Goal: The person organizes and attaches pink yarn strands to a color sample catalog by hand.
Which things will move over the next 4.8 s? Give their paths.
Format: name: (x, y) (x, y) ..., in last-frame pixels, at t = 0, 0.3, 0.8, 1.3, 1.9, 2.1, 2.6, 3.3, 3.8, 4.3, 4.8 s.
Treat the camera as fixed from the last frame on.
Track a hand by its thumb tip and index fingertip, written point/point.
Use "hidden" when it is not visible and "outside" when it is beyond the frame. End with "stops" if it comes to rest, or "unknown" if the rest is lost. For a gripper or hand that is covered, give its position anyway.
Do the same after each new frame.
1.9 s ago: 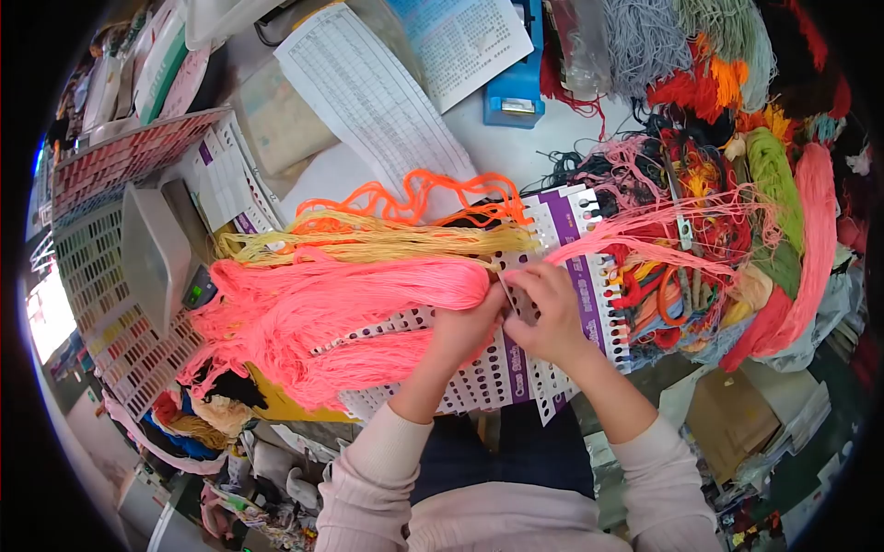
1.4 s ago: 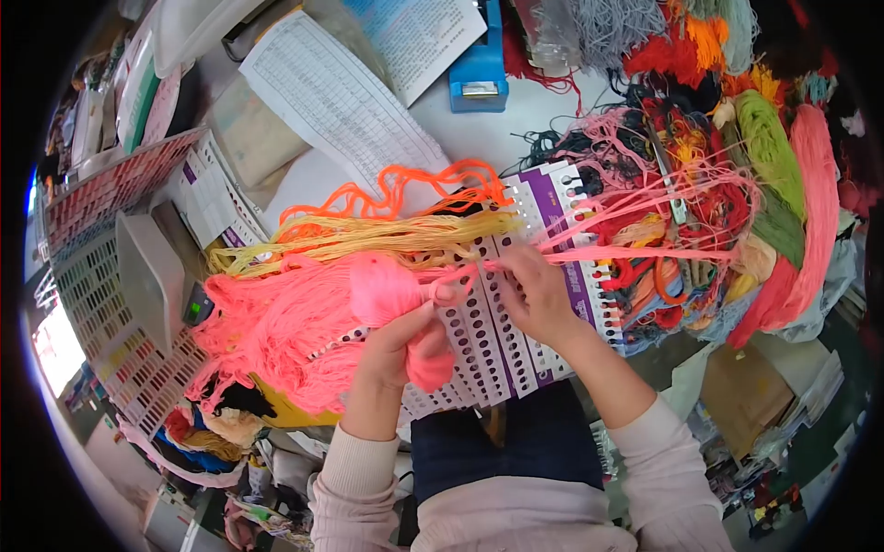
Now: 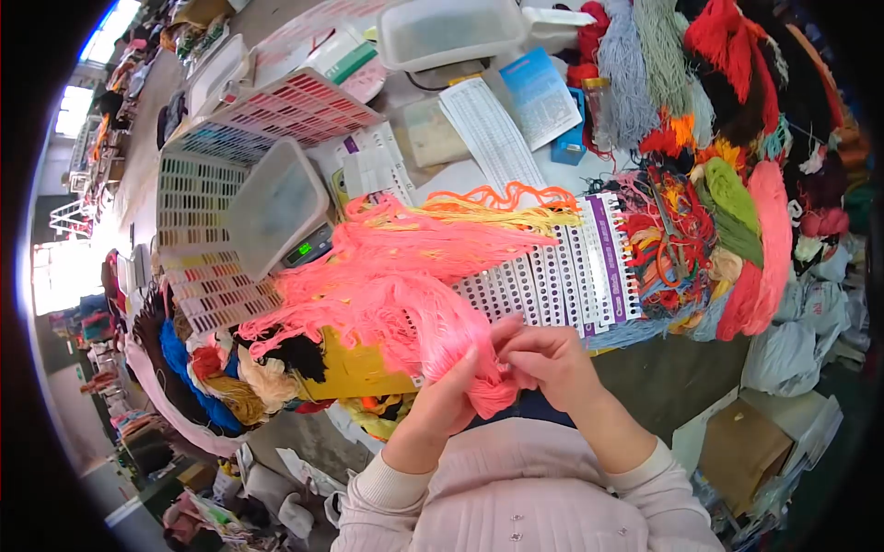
large pink yarn skein: (453, 338) (410, 395) (365, 429) (331, 443) (338, 445) (340, 444) (344, 437) (349, 440) (350, 436) (359, 435) (363, 434)
thin bunch of pink yarn strands: hidden hidden hidden hidden hidden hidden hidden (409, 452) (414, 459) (425, 461) (437, 458)
left hand: (470, 343)/(508, 323) (413, 401)/(482, 377) (376, 446)/(444, 417) (348, 459)/(397, 442) (351, 458)/(415, 440) (362, 462)/(416, 439) (379, 460)/(406, 441) (373, 457)/(413, 430) (374, 448)/(413, 439) (379, 444)/(423, 441) (396, 450)/(429, 436)
right hand: (513, 357)/(503, 360) (472, 414)/(461, 410) (430, 450)/(423, 453) (403, 481)/(398, 482) (411, 470)/(404, 466) (402, 474)/(393, 473) (416, 476)/(407, 472) (426, 468)/(414, 472) (435, 483)/(418, 472) (419, 482)/(411, 478) (420, 475)/(419, 467)

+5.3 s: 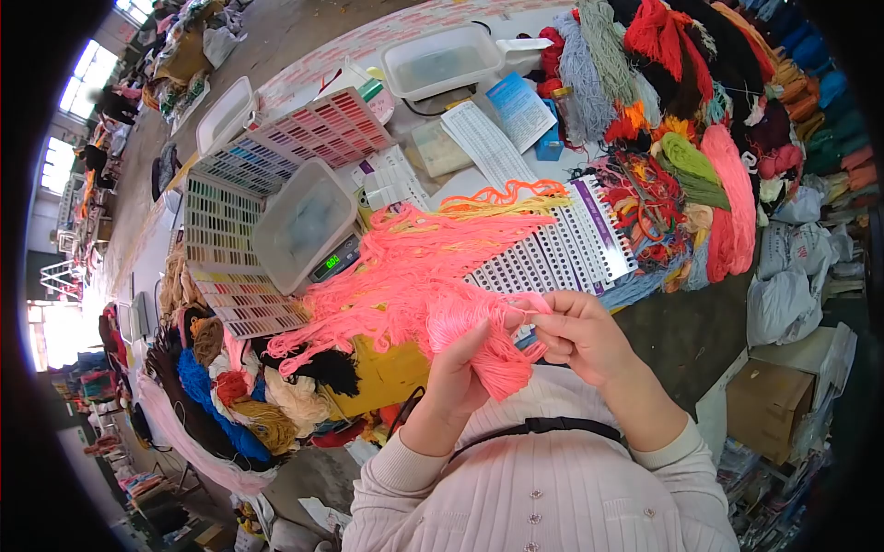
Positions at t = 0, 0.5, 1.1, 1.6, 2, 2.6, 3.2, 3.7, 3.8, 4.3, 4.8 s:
large pink yarn skein: (461, 322) (463, 318) (480, 303) (371, 357) (519, 221) (539, 217) (534, 210) (543, 211) (520, 216) (480, 213) (523, 244)
thin bunch of pink yarn strands: (532, 305) (532, 313) (551, 333) (693, 244) (630, 172) (623, 184) (622, 191) (618, 199) (598, 204) (527, 189) hidden
white and purple perforated sample card: (598, 232) (598, 232) (598, 232) (598, 232) (598, 232) (585, 248) (578, 246) (578, 246) hidden hidden hidden
left hand: (482, 317)/(517, 312) (481, 315)/(517, 308) (511, 316)/(521, 334) (299, 353)/(314, 349) (555, 217)/(558, 221) (568, 215)/(570, 214) (557, 210)/(556, 212) (563, 215)/(562, 215) (523, 217)/(524, 222) (456, 209)/(464, 205) (534, 241)/(557, 232)
right hand: (542, 319)/(524, 312) (525, 328)/(526, 334) (583, 341)/(581, 340) (775, 179)/(777, 183) (580, 196)/(580, 194) (576, 224)/(571, 206) (579, 216)/(575, 204) (574, 218)/(572, 206) (571, 219)/(570, 206) (571, 215)/(571, 200) (575, 248)/(567, 253)

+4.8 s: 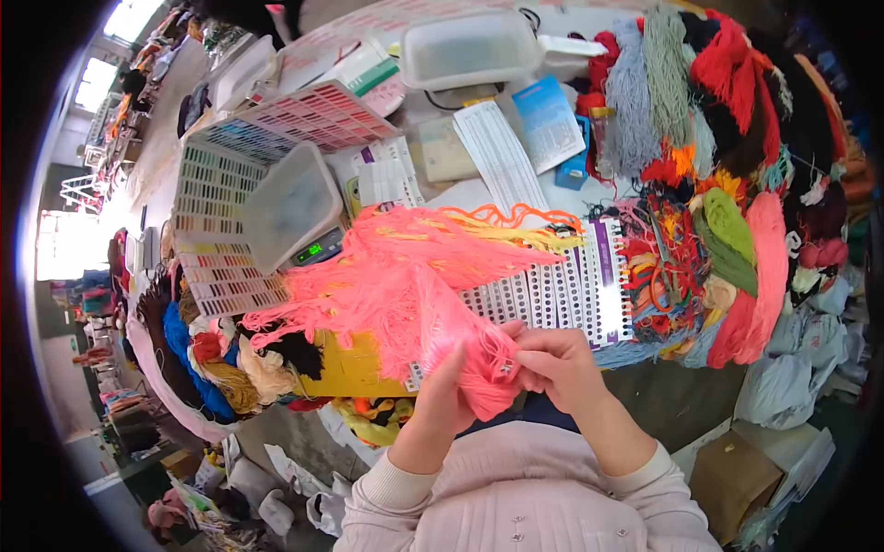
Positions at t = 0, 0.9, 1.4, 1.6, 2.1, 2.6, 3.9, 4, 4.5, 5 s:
large pink yarn skein: (456, 338) (379, 427) (378, 431) (377, 425) (372, 424) (374, 423) (378, 419) (373, 423) (380, 416) (386, 417)
thin bunch of pink yarn strands: hidden hidden (445, 438) (441, 443) (441, 437) (451, 430) (467, 423) (464, 427) (463, 445) (468, 438)
left hand: (466, 341)/(509, 328) (402, 437)/(452, 420) (412, 449)/(453, 425) (407, 439)/(444, 418) (404, 430)/(438, 422) (408, 425)/(441, 422) (387, 414)/(448, 421) (383, 418)/(446, 426) (385, 411)/(442, 414) (396, 417)/(455, 412)
right hand: (521, 356)/(511, 359) (452, 461)/(439, 454) (440, 459)/(432, 453) (443, 465)/(436, 464) (453, 454)/(442, 451) (440, 446)/(439, 446) (440, 452)/(435, 445) (436, 453)/(434, 453) (457, 468)/(450, 466) (436, 459)/(429, 442)

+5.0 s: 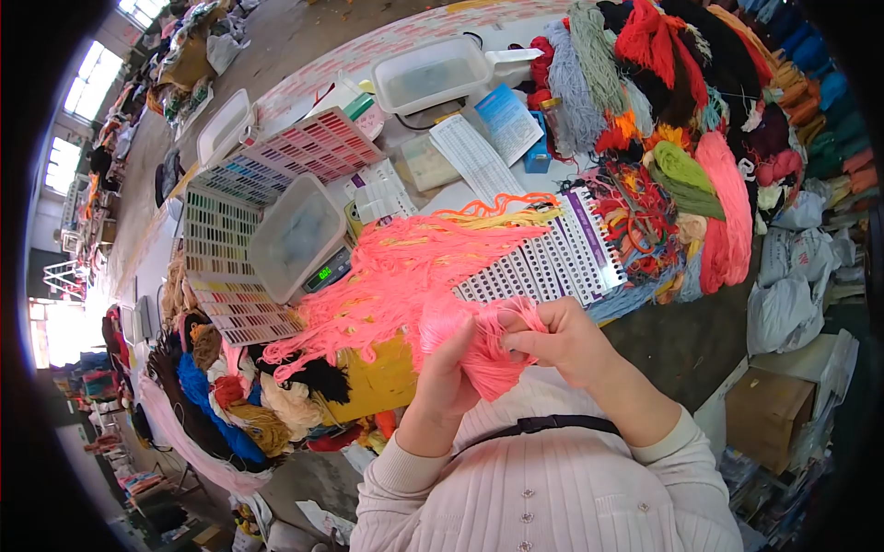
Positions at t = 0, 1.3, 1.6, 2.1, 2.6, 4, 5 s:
large pink yarn skein: (454, 326) (397, 335) (356, 350) (519, 227) (531, 226) (432, 239) (461, 341)
thin bunch of pink yarn strands: (528, 313) (587, 252) (710, 206) (624, 176) (620, 186) (485, 224) hidden
white and purple perforated sample card: (590, 244) (590, 244) (590, 244) (590, 244) (585, 256) (571, 244) hidden
left hand: (465, 316)/(509, 306) (309, 355)/(319, 347) (284, 350)/(283, 346) (566, 223)/(566, 226) (566, 221)/(568, 222) (387, 214)/(392, 212) (491, 331)/(519, 315)
right hand: (508, 342)/(496, 333) (702, 193)/(700, 197) (739, 148)/(734, 147) (575, 217)/(576, 210) (577, 233)/(571, 217) (563, 222)/(564, 211) (530, 343)/(518, 346)

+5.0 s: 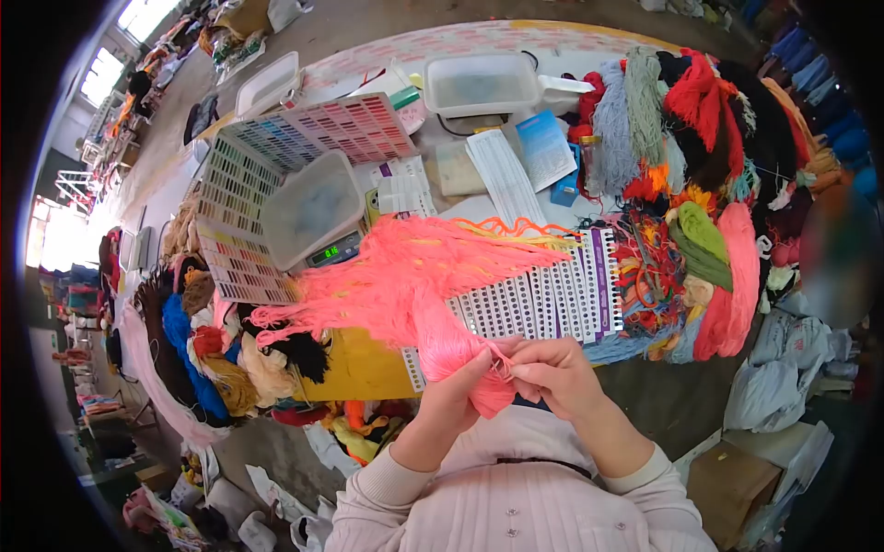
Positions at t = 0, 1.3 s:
large pink yarn skein: (453, 352) (433, 372)
left hand: (485, 349)/(515, 340) (457, 370)/(493, 357)
right hand: (520, 370)/(508, 370) (485, 390)/(474, 388)

